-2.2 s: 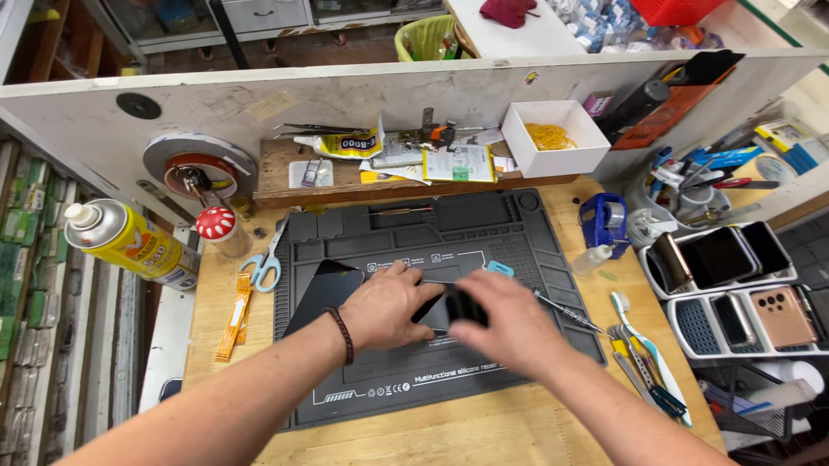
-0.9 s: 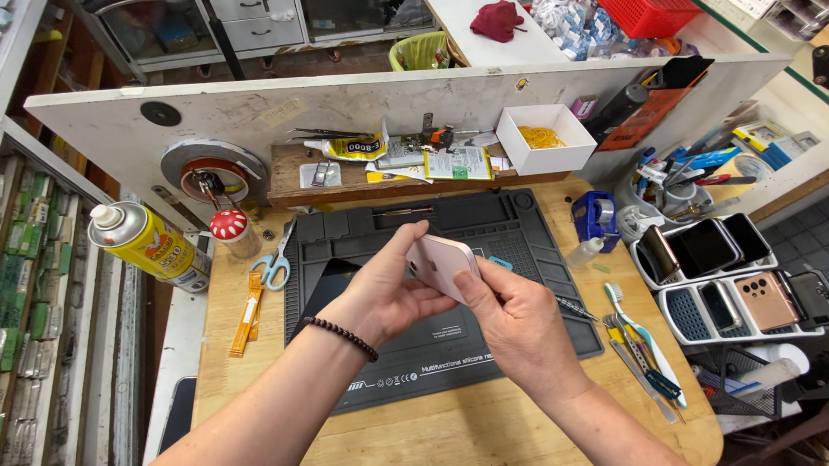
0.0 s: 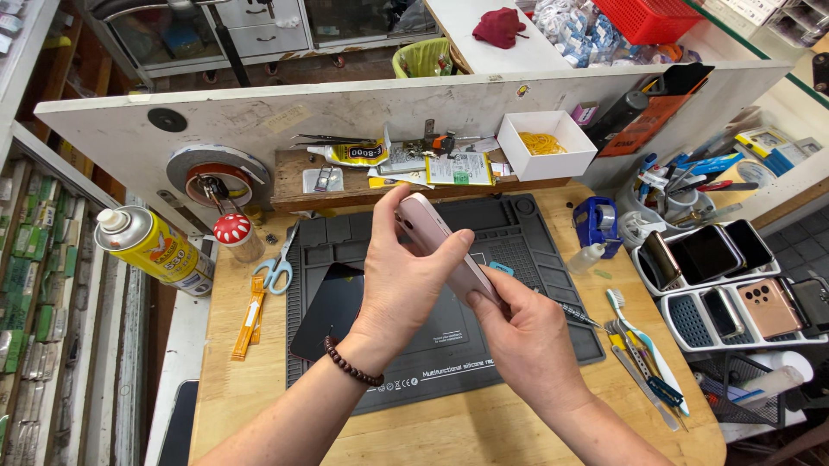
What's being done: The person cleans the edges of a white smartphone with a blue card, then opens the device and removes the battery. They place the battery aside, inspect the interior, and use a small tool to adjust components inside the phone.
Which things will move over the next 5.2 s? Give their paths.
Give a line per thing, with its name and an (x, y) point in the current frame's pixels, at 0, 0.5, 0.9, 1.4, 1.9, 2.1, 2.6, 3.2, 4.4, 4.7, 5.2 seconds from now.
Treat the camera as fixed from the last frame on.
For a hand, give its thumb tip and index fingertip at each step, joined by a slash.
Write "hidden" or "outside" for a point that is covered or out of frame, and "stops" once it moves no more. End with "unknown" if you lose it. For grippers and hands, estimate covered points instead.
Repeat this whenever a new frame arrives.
pinkish-white smartphone: (444, 250) (460, 275) (461, 272) (445, 259) (452, 290) (448, 286) (453, 292) (441, 308) (447, 322) (452, 318) (455, 308)
black phone display panel: hidden hidden hidden hidden (452, 290) (448, 286) (453, 292) (441, 308) (447, 322) (452, 318) (455, 308)
small blue pry card: (501, 269) (501, 269) (501, 269) (501, 269) (501, 269) (501, 269) (501, 269) (501, 269) (495, 271) (495, 270) (503, 252)
left hand: (467, 235)/(409, 185) (425, 250)/(433, 244) (453, 250)/(423, 232) (449, 255)/(434, 208) (421, 252)/(432, 236) (405, 259)/(412, 237) (398, 250)/(418, 259) (402, 282)/(407, 274) (435, 358)/(432, 297) (444, 355)/(439, 287) (445, 347)/(441, 276)
right hand: (472, 294)/(464, 273) (487, 299)/(467, 293) (483, 312)/(476, 296) (472, 312)/(462, 278) (456, 337)/(478, 277) (496, 288)/(484, 274) (504, 292)/(488, 292) (491, 306)/(490, 300) (493, 285)/(485, 269) (494, 286)/(485, 270) (495, 273)/(485, 262)

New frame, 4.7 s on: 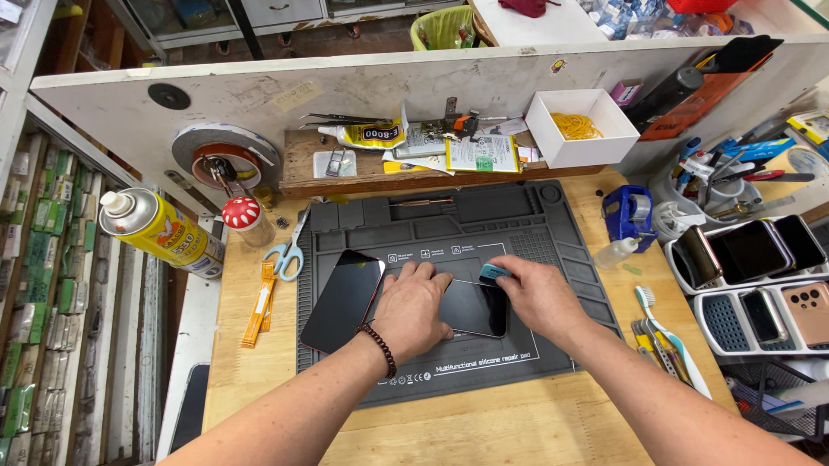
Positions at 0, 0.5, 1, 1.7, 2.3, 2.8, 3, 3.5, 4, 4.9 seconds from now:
pinkish-white smartphone: (459, 307) (461, 298) (455, 276) (453, 277) (455, 282) (456, 286) (456, 287) (449, 282) (437, 272) (432, 272)
black phone display panel: (459, 307) (461, 298) (455, 276) (453, 277) (455, 282) (456, 286) (456, 287) (449, 282) (437, 272) (432, 272)
small blue pry card: (494, 273) (496, 263) (481, 246) (484, 246) (485, 257) (474, 246) (473, 245) (453, 243) (448, 241) (436, 238)
left hand: (449, 339)/(448, 279) (450, 333)/(450, 269) (447, 308)/(439, 255) (440, 306)/(427, 258) (438, 312)/(424, 262) (437, 320)/(426, 274) (438, 318)/(425, 274) (431, 313)/(419, 267) (416, 302)/(412, 226) (406, 300)/(411, 246)
right hand: (498, 280)/(491, 265) (498, 269)/(491, 259) (485, 252)/(475, 239) (492, 254)/(485, 245) (498, 265)/(491, 249) (479, 258)/(473, 240) (478, 256)/(473, 238) (458, 253)/(451, 239) (455, 247)/(452, 234) (446, 249)/(444, 233)

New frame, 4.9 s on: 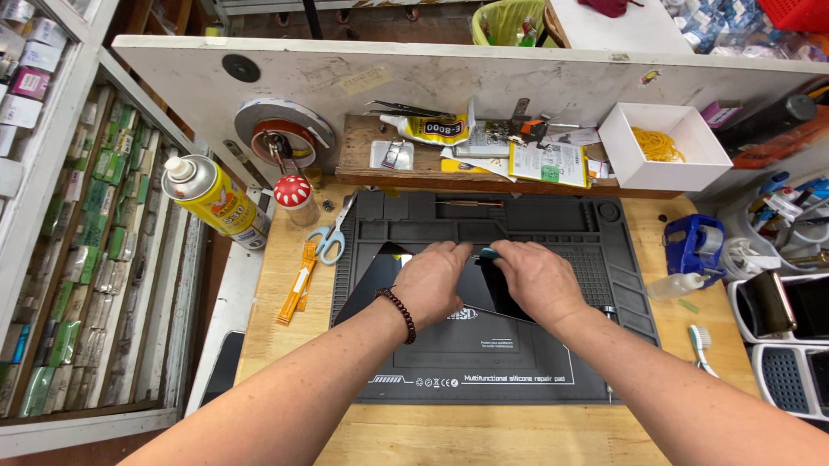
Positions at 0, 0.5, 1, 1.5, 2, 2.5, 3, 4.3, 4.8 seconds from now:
pinkish-white smartphone: (481, 283) (492, 283) (488, 280) (486, 283) (485, 260) (491, 280) (490, 285) (498, 258) (493, 278)
black phone display panel: (481, 283) (492, 283) (488, 280) (486, 283) (487, 261) hidden hidden hidden hidden
small blue pry card: (490, 252) (530, 259) (529, 249) (533, 246) (579, 285) stops
left hand: (453, 306)/(464, 256) (474, 311)/(473, 255) (470, 307)/(467, 259) (464, 309)/(468, 261) (469, 277)/(458, 267) (495, 262)/(496, 253) (505, 265)/(500, 235) (508, 305)/(498, 222) (493, 314)/(503, 244)
right hand: (498, 263)/(497, 248) (536, 271)/(533, 254) (526, 261)/(523, 244) (531, 262)/(525, 247) (539, 244)/(540, 247) (517, 233)/(502, 206) (517, 230)/(512, 206) (522, 264)/(512, 246) (511, 283)/(500, 245)

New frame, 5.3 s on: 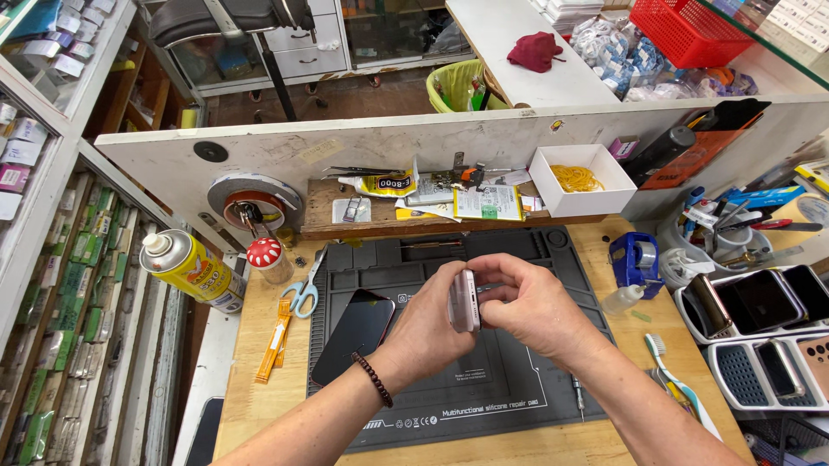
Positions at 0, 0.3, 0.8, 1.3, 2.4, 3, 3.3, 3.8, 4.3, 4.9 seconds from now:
pinkish-white smartphone: (464, 300) (469, 304) (467, 336) (472, 308) (482, 313) (471, 291) (473, 286) (480, 293) (487, 289) (495, 289)
black phone display panel: hidden hidden hidden hidden (479, 315) (468, 291) (468, 287) (474, 293) stops
left hand: (471, 335)/(465, 267) (465, 342)/(469, 271) (473, 303)/(483, 318) (481, 281)/(452, 264) (481, 291)/(491, 280) (445, 256)/(482, 272) (440, 250)/(482, 266) (455, 259)/(491, 274) (443, 253)/(489, 264) (487, 265)/(477, 258)
right hand: (482, 309)/(465, 270) (483, 301)/(476, 276) (474, 342)/(464, 325) (479, 338)/(473, 337) (490, 275)/(499, 233) (453, 319)/(474, 273) (455, 316)/(471, 272) (466, 321)/(477, 276) (468, 307)/(499, 264) (488, 300)/(486, 277)

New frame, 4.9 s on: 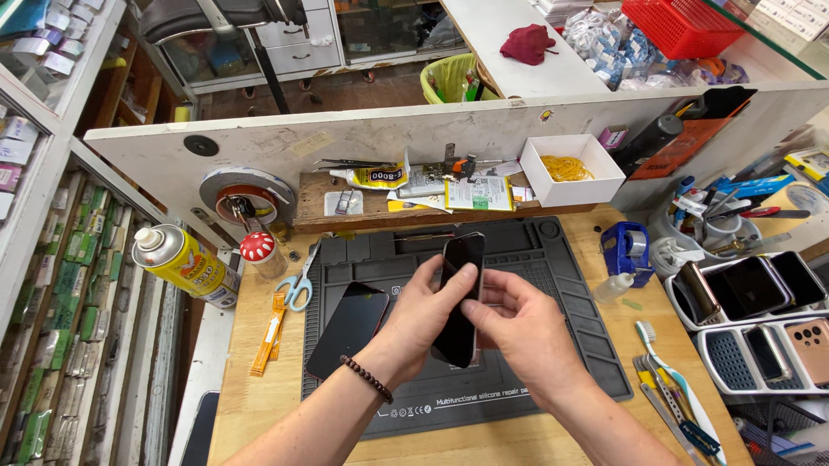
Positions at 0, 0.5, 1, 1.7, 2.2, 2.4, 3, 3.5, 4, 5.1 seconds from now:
pinkish-white smartphone: (462, 299) (466, 296) (450, 315) (441, 316) (425, 316) stops
black phone display panel: (457, 299) (452, 296) (429, 284) (435, 283) (433, 281) (432, 281) (433, 283) (432, 284) (433, 284) (442, 281)
left hand: (467, 269)/(460, 261) (457, 272)/(456, 268) (441, 296)/(447, 291) (410, 306)/(425, 290) (409, 308)/(425, 290) (412, 308)/(426, 289) (412, 308)/(426, 289) (411, 309)/(426, 292) (414, 309)/(427, 290) (422, 308)/(431, 288)
right hand: (469, 304)/(468, 280) (464, 313)/(464, 276) (465, 324)/(461, 311) (453, 334)/(458, 342) (436, 310)/(436, 306) (436, 304)/(435, 304) (449, 332)/(444, 310) (450, 336)/(444, 318) (450, 338)/(445, 314) (438, 314)/(446, 315)

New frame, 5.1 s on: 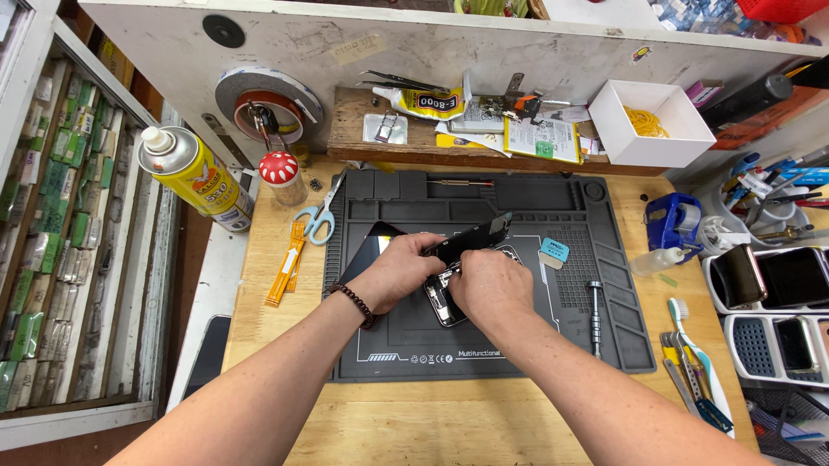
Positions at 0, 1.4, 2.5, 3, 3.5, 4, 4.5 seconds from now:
black phone display panel: (468, 241) (467, 237) (487, 263) (503, 262) (512, 265) (390, 228) (483, 258)
left hand: (443, 267)/(453, 246) (445, 262)/(458, 254) (450, 280)/(465, 276) (469, 276)/(486, 277) (462, 247)/(489, 266) (353, 227)/(366, 221) (452, 272)/(455, 265)
right hand: (461, 276)/(468, 277) (458, 276)/(453, 273) (539, 264)/(529, 265) (556, 267)/(548, 267) (562, 266)/(553, 267) (539, 297)/(523, 293) (525, 310)/(506, 296)

